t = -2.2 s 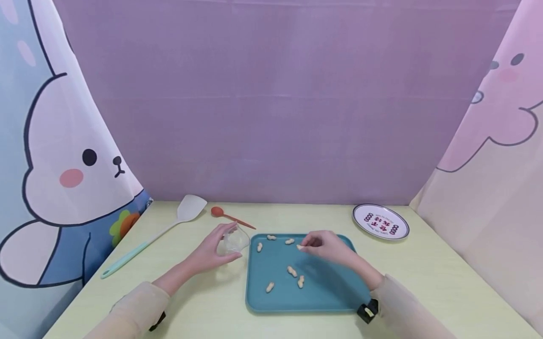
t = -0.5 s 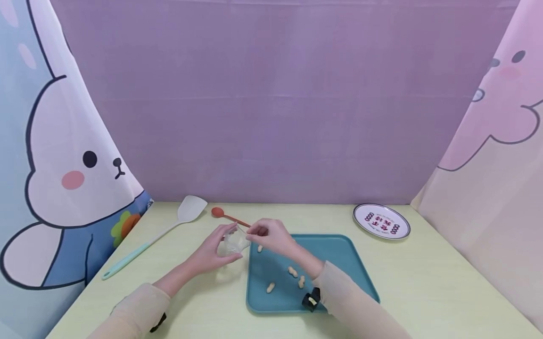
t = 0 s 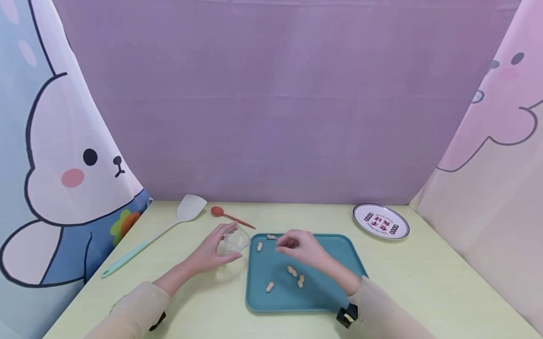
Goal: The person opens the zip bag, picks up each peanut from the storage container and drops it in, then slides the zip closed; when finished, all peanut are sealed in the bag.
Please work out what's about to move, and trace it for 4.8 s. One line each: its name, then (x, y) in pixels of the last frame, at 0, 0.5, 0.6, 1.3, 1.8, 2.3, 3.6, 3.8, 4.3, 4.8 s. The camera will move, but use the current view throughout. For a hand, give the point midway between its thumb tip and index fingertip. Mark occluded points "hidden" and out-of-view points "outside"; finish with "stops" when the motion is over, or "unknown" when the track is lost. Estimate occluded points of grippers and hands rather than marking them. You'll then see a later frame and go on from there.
peanut in shell: (301, 281) (301, 281) (301, 281) (299, 283) (299, 280) (293, 261) hidden hidden hidden hidden
right hand: (274, 249) (295, 268) (297, 271) (301, 285) (302, 284) (294, 265) (240, 237) (244, 237) (265, 246) (286, 262)

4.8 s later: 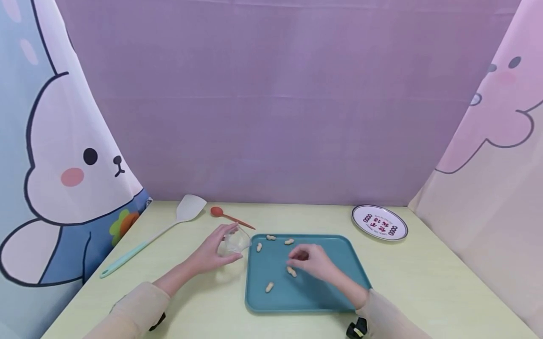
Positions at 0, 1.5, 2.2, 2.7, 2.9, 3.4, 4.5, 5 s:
peanut in shell: (292, 271) (292, 272) (276, 240) (249, 235) (242, 234) hidden hidden hidden
right hand: (286, 262) (292, 274) (276, 243) (249, 236) (242, 236) (240, 236) (282, 230) (287, 239)

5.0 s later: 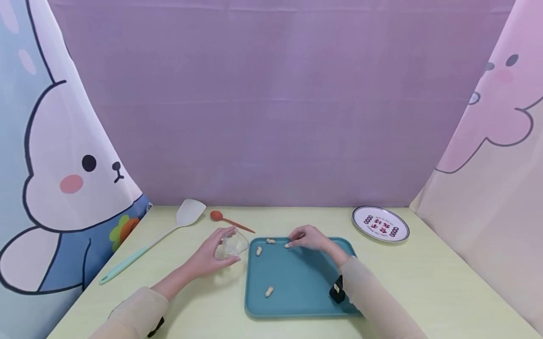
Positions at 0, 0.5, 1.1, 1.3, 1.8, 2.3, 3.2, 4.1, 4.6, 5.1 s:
peanut in shell: (288, 245) (289, 245) (290, 245) (289, 242) (270, 235) (241, 237) hidden hidden hidden hidden
right hand: (287, 242) (290, 248) (290, 247) (289, 242) (268, 237) (242, 238) (243, 241) (271, 274) (269, 288) (268, 295)

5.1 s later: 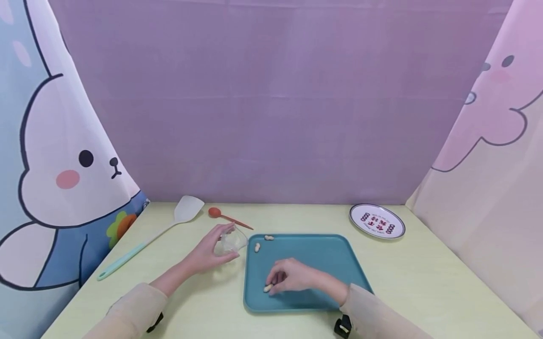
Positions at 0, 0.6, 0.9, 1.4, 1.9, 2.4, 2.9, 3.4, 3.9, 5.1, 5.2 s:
peanut in shell: (268, 287) (269, 290) (271, 285) (270, 252) (246, 236) hidden hidden hidden hidden hidden hidden
right hand: (267, 291) (269, 292) (270, 288) (268, 256) (245, 238) (234, 240) (239, 235) (259, 226) (267, 235) (267, 246) (267, 246)

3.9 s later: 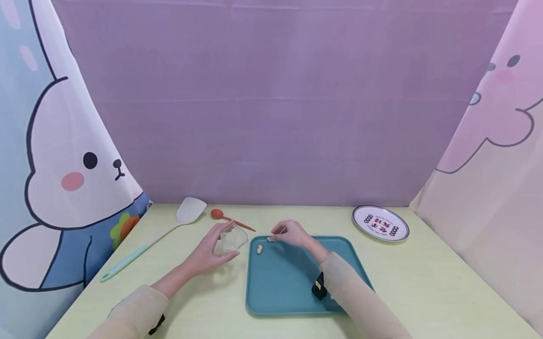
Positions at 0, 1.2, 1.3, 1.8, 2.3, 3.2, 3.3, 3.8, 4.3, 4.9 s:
peanut in shell: (271, 239) (270, 245) (270, 245) (275, 240) (268, 225) hidden hidden hidden hidden hidden
right hand: (270, 236) (269, 247) (270, 247) (274, 241) (265, 227) (236, 239) (236, 239) (246, 231) (257, 234) (258, 247)

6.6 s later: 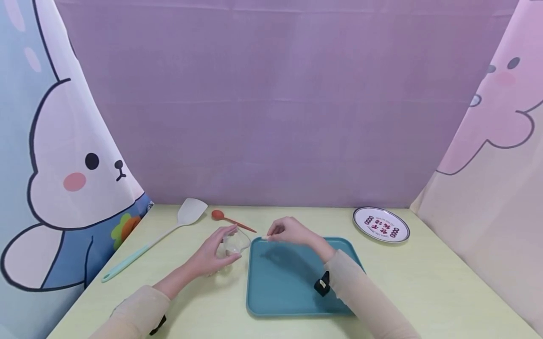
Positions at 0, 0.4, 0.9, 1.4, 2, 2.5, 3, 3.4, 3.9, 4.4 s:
clear plastic zip bag: (231, 250) (231, 250) (230, 251) (230, 250) (230, 250) (229, 249) (228, 249) (231, 239) (253, 231) (266, 229)
peanut in shell: (266, 237) (253, 231) hidden hidden hidden hidden hidden hidden hidden hidden
left hand: (236, 241) (237, 241) (236, 241) (236, 241) (237, 240) (235, 238) (225, 225) (222, 216) (234, 214) (247, 215)
right hand: (266, 239) (254, 233) (239, 240) (237, 240) (243, 238) (240, 251) (236, 246) (240, 228) (262, 209) (276, 210)

